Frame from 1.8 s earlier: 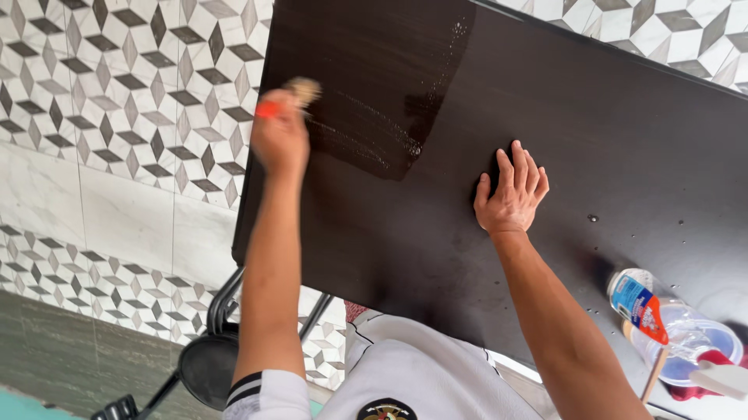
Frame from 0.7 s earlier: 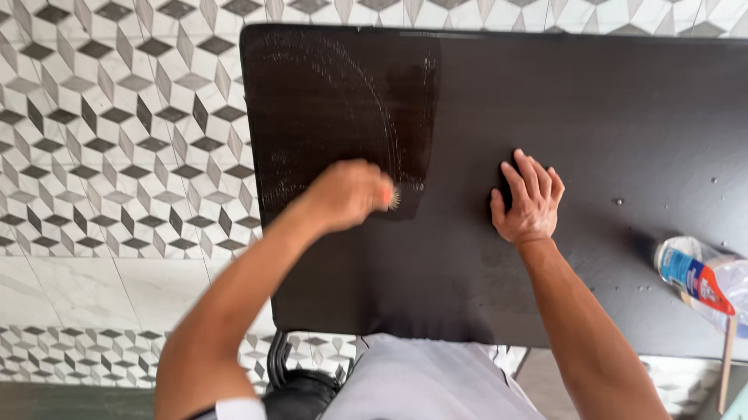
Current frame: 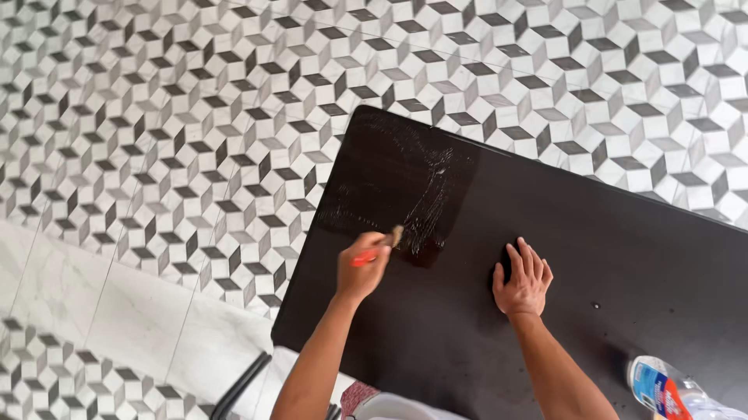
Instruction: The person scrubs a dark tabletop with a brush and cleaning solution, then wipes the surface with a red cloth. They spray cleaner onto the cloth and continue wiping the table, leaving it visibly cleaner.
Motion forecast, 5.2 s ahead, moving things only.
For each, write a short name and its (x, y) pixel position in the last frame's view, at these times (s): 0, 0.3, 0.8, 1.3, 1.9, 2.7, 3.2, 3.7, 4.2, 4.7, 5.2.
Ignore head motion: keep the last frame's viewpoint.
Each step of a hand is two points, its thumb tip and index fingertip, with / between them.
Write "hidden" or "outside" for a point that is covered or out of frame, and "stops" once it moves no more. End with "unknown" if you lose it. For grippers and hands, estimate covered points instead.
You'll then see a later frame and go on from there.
paintbrush with orange-red handle: (380, 247) (340, 314) (359, 326) (378, 209) (419, 122) (340, 168) (343, 199) (339, 202) (373, 185) (406, 176) (439, 153)
left hand: (385, 243)/(382, 236) (345, 310)/(343, 301) (366, 323)/(364, 310) (381, 208)/(373, 197) (421, 119)/(419, 123) (343, 168)/(347, 173) (336, 192)/(341, 189) (357, 199)/(355, 192) (382, 190)/(389, 189) (403, 157)/(401, 164) (444, 152)/(443, 155)

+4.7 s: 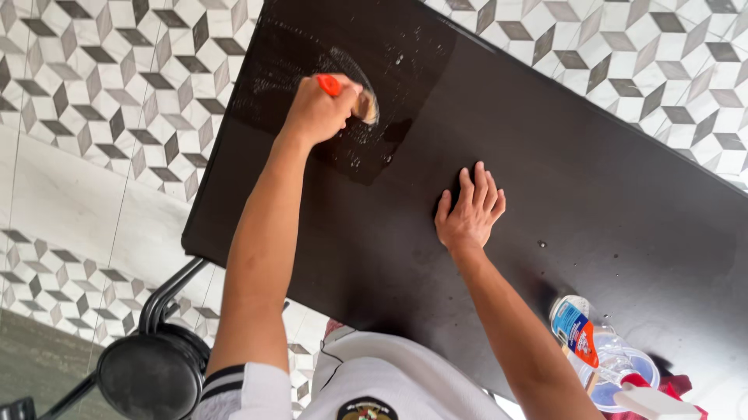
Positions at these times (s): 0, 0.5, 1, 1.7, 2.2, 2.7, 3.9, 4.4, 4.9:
paintbrush with orange-red handle: (349, 97) (393, 72) (383, 114) (309, 154) (298, 97) (303, 59) (349, 336) (418, 299) (441, 148)
left hand: (347, 69)/(346, 78) (398, 71)/(398, 74) (391, 114)/(378, 125) (302, 144)/(308, 139) (307, 100)/(307, 87) (295, 37)/(300, 47) (353, 356)/(350, 346) (293, 253)/(274, 228) (230, 173)/(197, 170)
right hand: (446, 192)/(466, 167) (446, 194)/(467, 169) (446, 197)/(466, 171) (448, 198)/(468, 172) (449, 197)/(468, 172) (446, 196)/(467, 169) (353, 326)/(340, 310) (409, 286)/(411, 283) (419, 147)/(433, 131)

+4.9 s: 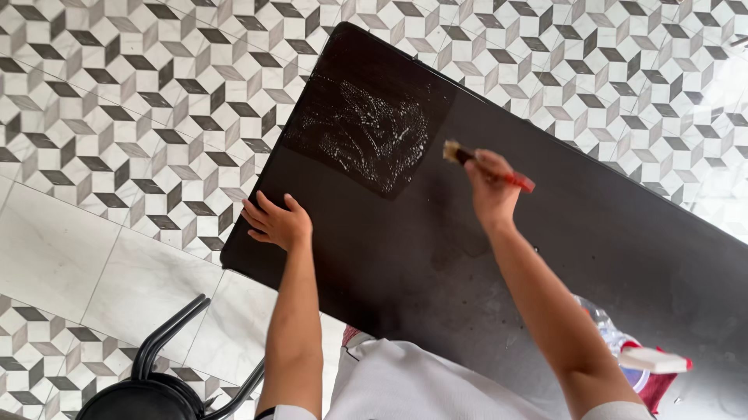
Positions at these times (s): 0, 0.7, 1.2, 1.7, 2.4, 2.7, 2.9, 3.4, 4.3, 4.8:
paintbrush with orange-red handle: (486, 166) (455, 80) (443, 57) (433, 62) (424, 39) (401, 51) (404, 36) (389, 38) (373, 8) (358, 39)
left hand: (286, 194)/(256, 191) (295, 177)/(262, 176) (301, 180)/(267, 178) stops
right hand: (469, 165)/(479, 154) (449, 84)/(444, 78) (434, 60)/(434, 50) (429, 68)/(427, 64) (422, 35)/(418, 38) (394, 50)/(393, 51) (400, 33)/(399, 39) (387, 39)/(378, 37) (364, 12)/(360, 9) (355, 37)/(348, 40)

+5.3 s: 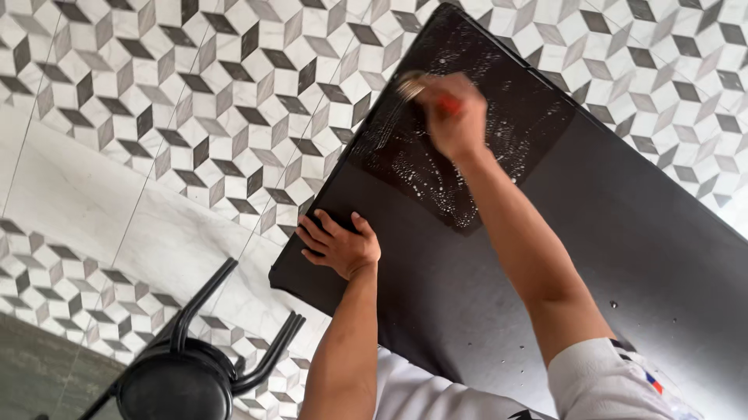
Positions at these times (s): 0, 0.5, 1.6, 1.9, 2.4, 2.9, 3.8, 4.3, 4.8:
paintbrush with orange-red handle: (429, 96) (389, 141) (558, 101) (546, 77) (520, 88) (526, 185) (496, 197) (465, 325) (377, 339)
left hand: (357, 212)/(317, 207) (357, 211)/(317, 206) (355, 211)/(317, 208) (356, 211)/(317, 209) (357, 205)/(318, 203) (361, 219)/(321, 216) (355, 210)/(315, 205) (340, 281)/(327, 253) (378, 376)/(380, 354)
right hand: (428, 96)/(418, 92) (386, 145)/(381, 135) (552, 99)/(546, 91) (537, 64)/(531, 54) (511, 99)/(507, 91) (518, 186)/(512, 181) (490, 199)/(488, 190) (454, 324)/(453, 328) (364, 336)/(361, 321)

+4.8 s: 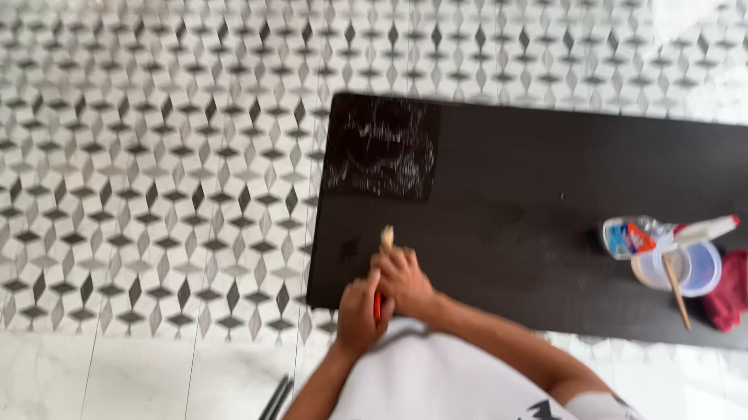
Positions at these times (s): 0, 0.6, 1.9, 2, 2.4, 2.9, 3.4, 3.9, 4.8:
paintbrush with orange-red handle: (382, 274) (333, 181) (328, 107) (324, 102) (399, 94) (411, 89) (420, 131) (411, 202) (323, 192)
left hand: (394, 298)/(377, 268) (339, 181)/(337, 180) (326, 101)/(328, 107) (326, 94)/(323, 101) (394, 88)/(395, 94) (418, 89)/(412, 94) (422, 143)/(420, 130) (413, 219)/(410, 208) (323, 208)/(325, 193)
right hand: (381, 291)/(368, 274) (437, 268)/(481, 230) stops

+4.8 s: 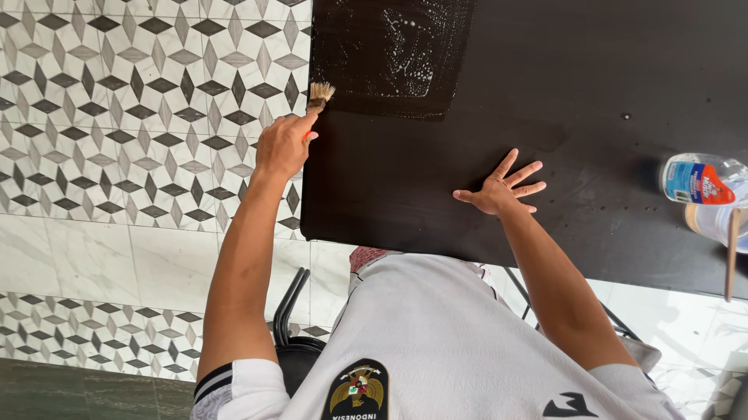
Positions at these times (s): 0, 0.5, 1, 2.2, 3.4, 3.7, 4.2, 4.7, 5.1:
paintbrush with orange-red handle: (313, 112) outside outside (400, 101) (375, 63) (344, 29) (325, 5) outside outside
left hand: (315, 133)/(317, 114) (300, 5)/outside outside (412, 124)/(408, 115) (388, 89)/(384, 83) (351, 57)/(350, 40) (343, 29)/(340, 4) outside (334, 10)/outside
right hand: (454, 195)/(517, 154) (441, 199)/(502, 159) (438, 197)/(498, 154) (449, 191)/(510, 150) (446, 196)/(507, 152) (447, 188)/(511, 145) (442, 181)/(504, 140) (443, 180)/(508, 136) (445, 194)/(509, 152)

